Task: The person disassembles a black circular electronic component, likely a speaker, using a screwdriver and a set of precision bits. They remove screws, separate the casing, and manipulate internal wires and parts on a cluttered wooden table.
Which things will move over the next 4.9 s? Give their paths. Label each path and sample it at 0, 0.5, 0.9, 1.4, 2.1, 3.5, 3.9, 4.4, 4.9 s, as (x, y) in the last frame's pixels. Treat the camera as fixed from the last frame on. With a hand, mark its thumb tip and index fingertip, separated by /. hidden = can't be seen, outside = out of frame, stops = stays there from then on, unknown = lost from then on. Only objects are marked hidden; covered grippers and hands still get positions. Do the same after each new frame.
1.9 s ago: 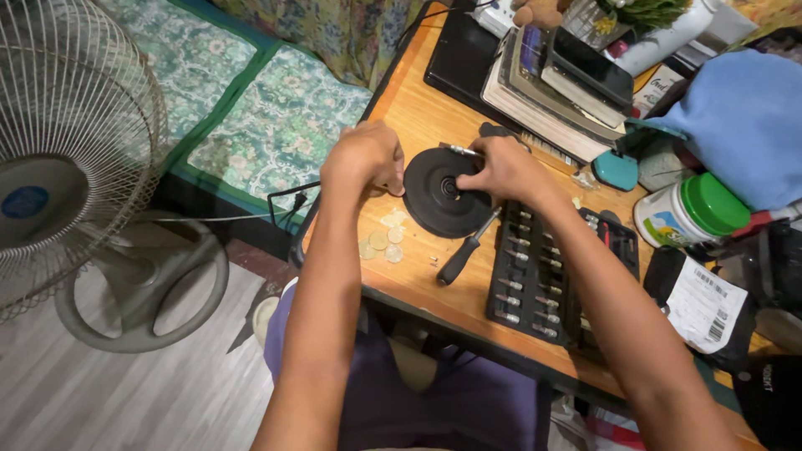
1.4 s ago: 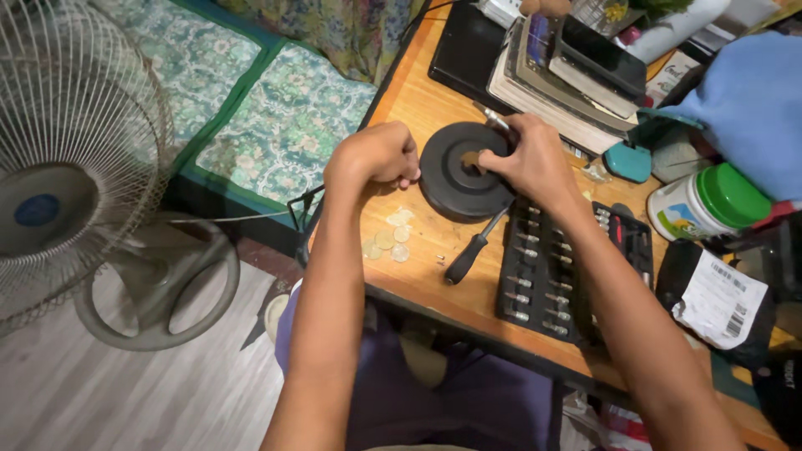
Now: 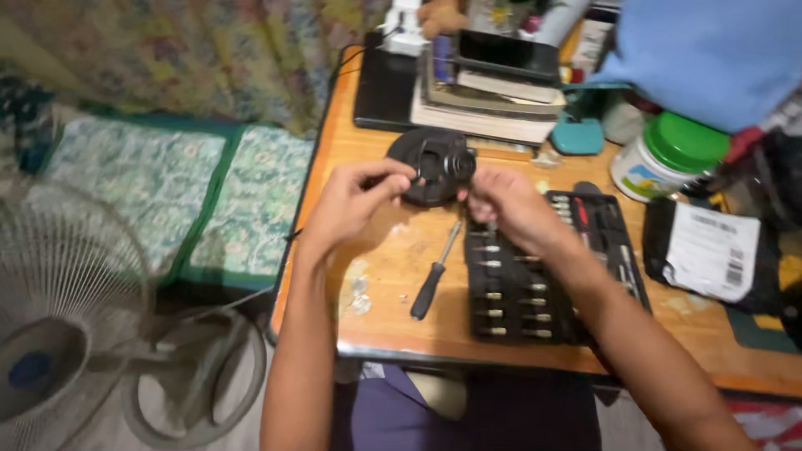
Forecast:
small round black connector with wires and cord: (460, 165) (503, 181) (504, 173) (487, 163) (492, 176) (482, 186) (483, 190) stops
metal socket driver with flat bit: (486, 137) (533, 186) (536, 175) (521, 191) (513, 194) (508, 209) (506, 211) (506, 210) (512, 204)
left hand: (403, 183)/(411, 180) (504, 207)/(500, 197) (499, 173)/(485, 177) (479, 162)/(470, 157) (483, 175)/(480, 162) (485, 184)/(487, 163) (484, 183)/(492, 167) (476, 175)/(490, 169) (473, 172)/(487, 167)
right hand: (471, 168)/(460, 190) (516, 193)/(502, 182) (536, 193)/(516, 185) (532, 202)/(529, 190) (525, 199)/(508, 201) (522, 216)/(510, 226) (522, 218)/(509, 228) (522, 217)/(508, 229) (527, 208)/(512, 226)

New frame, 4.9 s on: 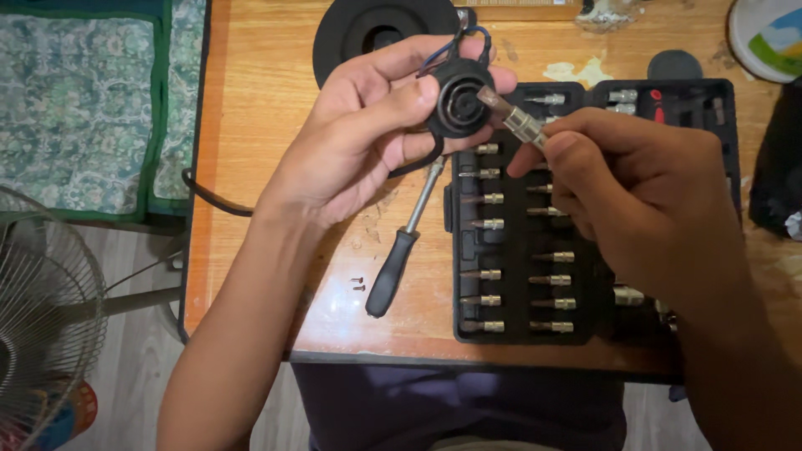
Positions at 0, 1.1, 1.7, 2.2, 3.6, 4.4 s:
small round black connector with wires and cord: (460, 99) (469, 99) (478, 118) (466, 105) (477, 110) (493, 96)
metal socket driver with flat bit: (524, 127) (513, 138) (508, 129) (522, 121) hidden hidden
left hand: (429, 77)/(470, 49) (455, 112)/(462, 57) (453, 104)/(489, 70) (432, 85)/(478, 54) (502, 142)/(426, 59) (471, 119)/(443, 111)
right hand: (554, 139)/(525, 169) (540, 153)/(515, 172) (540, 145)/(511, 170) (551, 132)/(524, 162) (542, 110)/(532, 123) (534, 114)/(516, 120)

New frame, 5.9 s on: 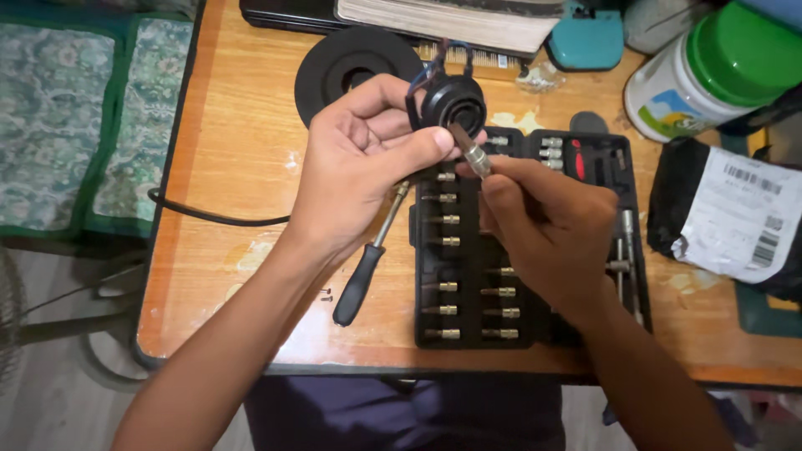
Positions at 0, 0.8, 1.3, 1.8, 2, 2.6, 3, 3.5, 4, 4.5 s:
small round black connector with wires and cord: (454, 108) (443, 118) (450, 123) (446, 127) (457, 132) (454, 111) (454, 108) (445, 110) (438, 125) (438, 128)
metal socket driver with flat bit: (477, 160) (467, 170) (473, 174) (465, 176) (465, 169) (486, 145) (486, 146) (476, 153) (464, 164) (462, 168)
left hand: (443, 134)/(439, 113) (436, 150)/(425, 127) (437, 153)/(430, 136) (432, 150)/(433, 136) (434, 147)/(441, 137) (432, 122)/(446, 118) (437, 125)/(442, 114) (441, 138)/(432, 101) (428, 146)/(418, 130) (429, 148)/(424, 132)
right hand: (490, 169)/(475, 159) (482, 183)/(461, 181) (488, 183)/(464, 190) (485, 189)/(458, 199) (483, 182)/(457, 193) (502, 157)/(477, 175) (501, 158)/(480, 173) (495, 165)/(481, 167) (484, 174)/(464, 190) (481, 175)/(460, 196)

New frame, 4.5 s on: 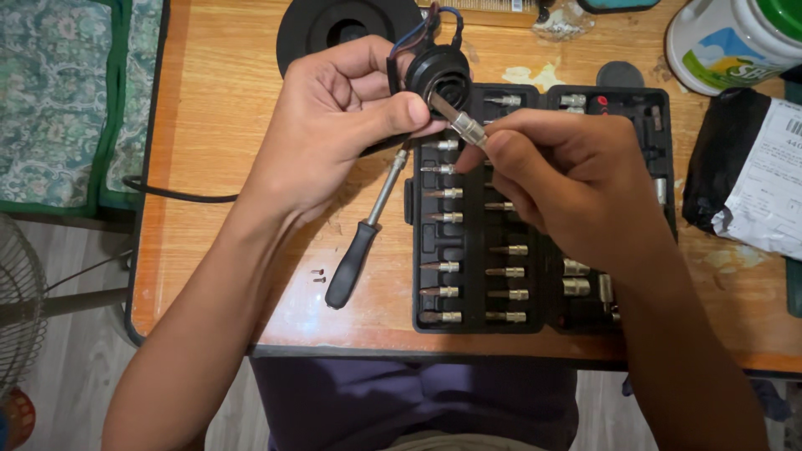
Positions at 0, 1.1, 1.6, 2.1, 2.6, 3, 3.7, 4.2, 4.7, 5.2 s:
small round black connector with wires and cord: (439, 79) (431, 67) (458, 101) (457, 102) (453, 92) (456, 93) (466, 95) (457, 85) (449, 102) (437, 96)
metal socket driver with flat bit: (470, 129) (471, 118) (530, 99) (502, 127) (564, 70) (565, 70) (563, 57) (550, 56) (584, 60) (582, 63)
left hand: (427, 106)/(423, 85) (428, 102)/(417, 69) (455, 135)/(439, 106) (461, 142)/(433, 123) (441, 115)/(425, 108) (434, 108)/(435, 93) (446, 116)/(448, 25) (442, 108)/(450, 36) (426, 101)/(449, 41) (406, 92)/(430, 9)
right hand: (493, 138)/(468, 164) (496, 132)/(478, 145) (490, 121)/(504, 104) (480, 130)/(500, 130) (528, 106)/(532, 104) (530, 104)/(522, 109) (543, 101)/(530, 114) (535, 96)/(527, 112) (547, 96)/(546, 116) (542, 100)/(543, 122)

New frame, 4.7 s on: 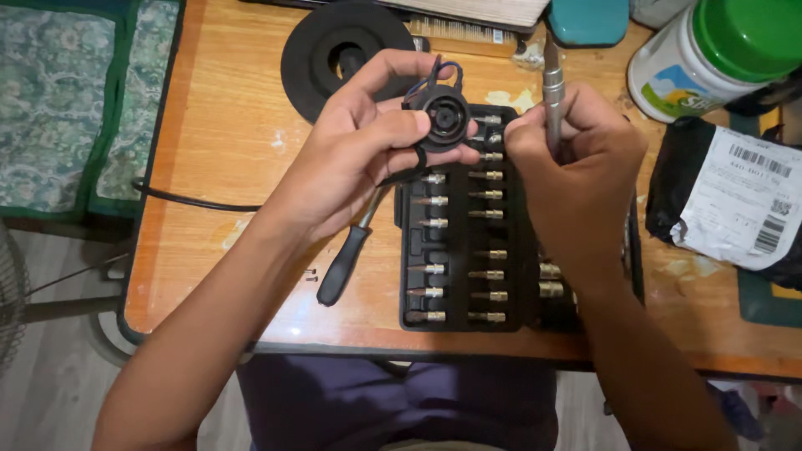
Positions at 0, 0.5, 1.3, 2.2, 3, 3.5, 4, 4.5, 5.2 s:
small round black connector with wires and cord: (441, 118) (431, 112) (416, 112) (418, 106) (398, 75) outside (344, 23) (385, 68) (403, 86)
metal socket driver with flat bit: (553, 88) (551, 90) (509, 112) (529, 95) (498, 106) (391, 170) (470, 104) (453, 107) (472, 117)
tiny black plastic piece: hidden hidden (463, 137) (490, 133) (466, 133) hidden hidden hidden hidden
left hand: (422, 115)/(442, 67) (405, 107)/(427, 41) (450, 150)/(443, 133) (455, 148)/(443, 69) (425, 114)/(416, 25) (371, 60)/outside (376, 79)/outside (412, 110)/(392, 11) (402, 119)/(408, 40)
right hand: (523, 116)/(523, 133) (519, 119)/(521, 138) (479, 139)/(485, 147) (502, 141)/(506, 140) (477, 148)/(483, 147) (366, 179)/(366, 154) (476, 134)/(466, 102) (475, 143)/(474, 89) (499, 148)/(499, 107)

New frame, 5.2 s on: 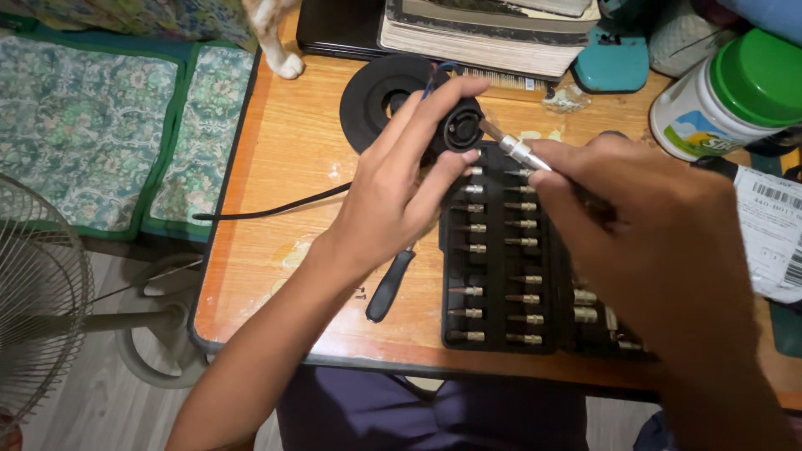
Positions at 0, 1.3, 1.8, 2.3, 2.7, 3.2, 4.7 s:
small round black connector with wires and cord: (460, 125) (465, 149) (455, 147) (452, 127) (450, 112) (456, 126) (442, 132)
metal socket driver with flat bit: (518, 152) (519, 167) (509, 163) (554, 100) (513, 140) (505, 145) (501, 139)
left hand: (456, 151)/(468, 91) (459, 169)/(478, 125) (452, 163)/(470, 118) unknown
right hand: (541, 177)/(540, 144) (550, 184)/(540, 160) (548, 183)/(541, 157) (556, 136)/(557, 115) (536, 157)/(538, 136) (525, 162)/(530, 149) (520, 156)/(520, 134)

